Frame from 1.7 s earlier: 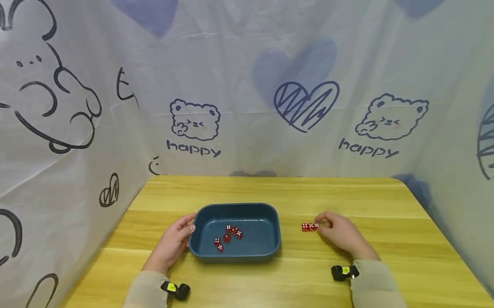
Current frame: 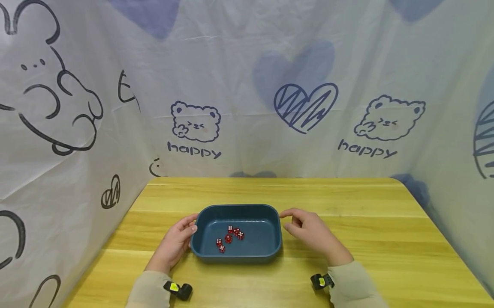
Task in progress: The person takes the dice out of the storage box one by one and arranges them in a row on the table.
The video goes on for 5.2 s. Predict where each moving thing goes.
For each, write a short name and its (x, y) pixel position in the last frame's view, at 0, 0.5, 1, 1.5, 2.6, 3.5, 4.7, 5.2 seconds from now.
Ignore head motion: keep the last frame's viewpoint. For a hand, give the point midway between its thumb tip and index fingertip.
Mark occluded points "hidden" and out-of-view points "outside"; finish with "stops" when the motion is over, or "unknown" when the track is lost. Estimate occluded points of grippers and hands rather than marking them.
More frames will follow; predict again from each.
right hand: (278, 217) (263, 218) (256, 219) (248, 221) (242, 225) (241, 232) (241, 236) (240, 237)

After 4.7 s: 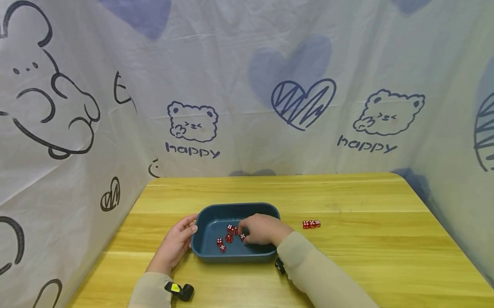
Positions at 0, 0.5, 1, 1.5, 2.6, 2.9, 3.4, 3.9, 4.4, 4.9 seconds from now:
red die with white pips: (242, 237) (243, 238) (244, 238) (241, 236) (240, 232) (241, 230) (247, 224) (255, 220) (265, 216) (280, 211)
right hand: (241, 235) (241, 236) (241, 236) (238, 233) (237, 228) (238, 227) (243, 221) (250, 218) (260, 214) (274, 210)

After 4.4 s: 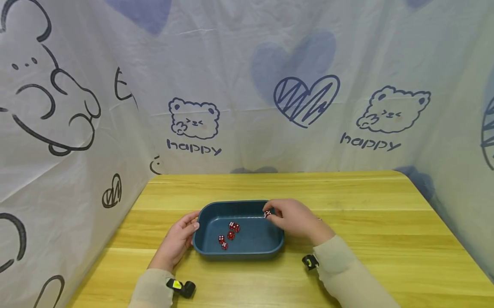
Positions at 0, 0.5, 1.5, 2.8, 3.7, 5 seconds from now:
red die with white pips: (267, 214) (281, 210) (303, 209) (324, 217) stops
right hand: (262, 212) (276, 208) (297, 208) (317, 215) stops

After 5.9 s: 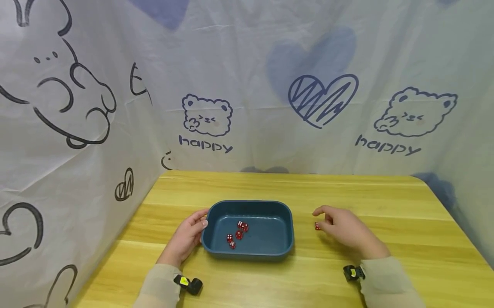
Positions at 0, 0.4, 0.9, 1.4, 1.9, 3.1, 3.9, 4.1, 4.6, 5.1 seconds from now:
red die with white pips: (245, 227) (245, 227) (245, 227) (245, 227) (245, 227) (245, 229) (246, 239) (247, 237) (251, 229) (260, 221)
right hand: (309, 216) (292, 216) (276, 218) (261, 222) (246, 221) (244, 226) (245, 235) (246, 233) (248, 224) (257, 218)

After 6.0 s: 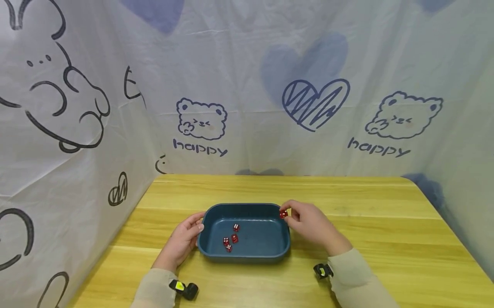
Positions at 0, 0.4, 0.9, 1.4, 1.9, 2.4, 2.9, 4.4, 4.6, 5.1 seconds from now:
red die with white pips: (283, 214) (303, 215) (325, 215) (336, 221) (335, 224) (335, 226) (336, 226) hidden hidden (336, 226)
right hand: (279, 211) (299, 212) (319, 213) (326, 217) (328, 221) (328, 222) (326, 220) (296, 216) (292, 216) (274, 220)

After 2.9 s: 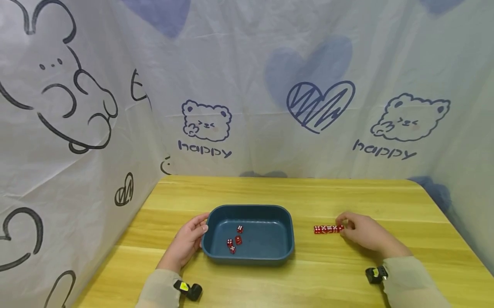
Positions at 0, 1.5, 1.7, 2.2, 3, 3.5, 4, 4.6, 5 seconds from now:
right hand: (331, 223) (300, 218) (296, 218) (278, 221) (257, 228) (245, 233) (240, 233) (238, 237) (239, 241)

